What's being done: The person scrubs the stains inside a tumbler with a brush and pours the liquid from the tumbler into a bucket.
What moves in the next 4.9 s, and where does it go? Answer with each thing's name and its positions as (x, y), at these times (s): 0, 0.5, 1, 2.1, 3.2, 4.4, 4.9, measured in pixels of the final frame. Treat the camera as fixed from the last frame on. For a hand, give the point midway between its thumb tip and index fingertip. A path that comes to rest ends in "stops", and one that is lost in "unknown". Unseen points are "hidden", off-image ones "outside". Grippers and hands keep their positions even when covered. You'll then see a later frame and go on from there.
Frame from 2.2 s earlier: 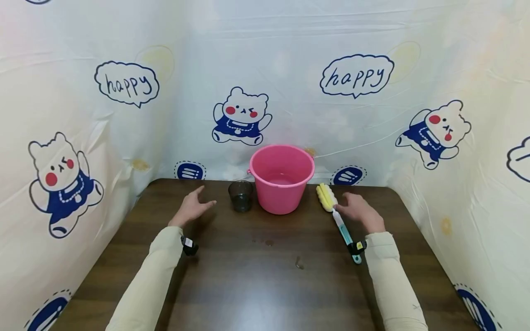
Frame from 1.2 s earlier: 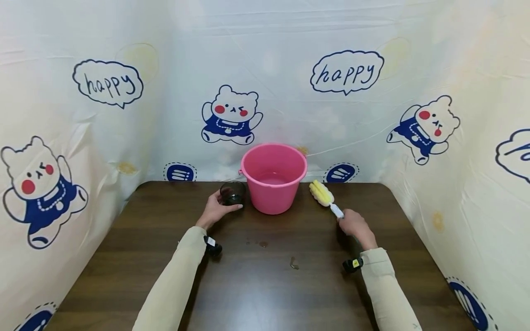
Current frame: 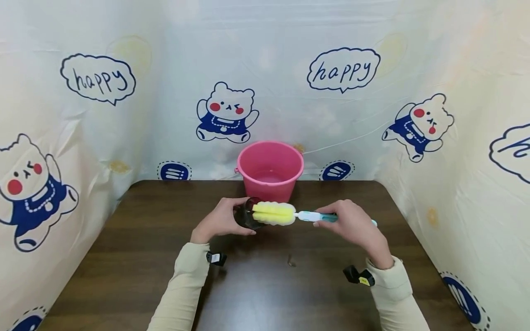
dark translucent tumbler: (248, 213) (256, 216) (256, 219) stops
yellow sponge brush with teal handle: (310, 216) (296, 206) (290, 210) stops
right hand: (307, 222) (297, 210) (290, 214) (288, 212) (293, 212) stops

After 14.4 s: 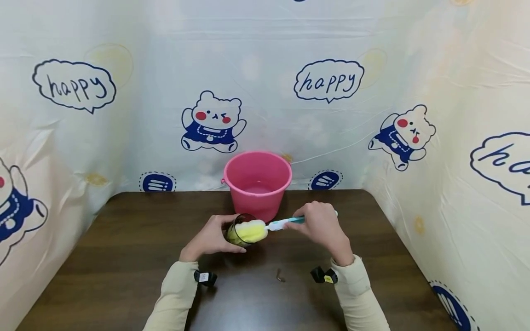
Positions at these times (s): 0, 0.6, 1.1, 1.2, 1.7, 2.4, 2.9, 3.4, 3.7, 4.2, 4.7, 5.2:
right hand: (281, 226) (282, 224) (285, 225) (287, 226) (284, 227) (281, 216) (285, 218) (284, 214) (285, 219) (288, 215) (287, 218) (286, 219)

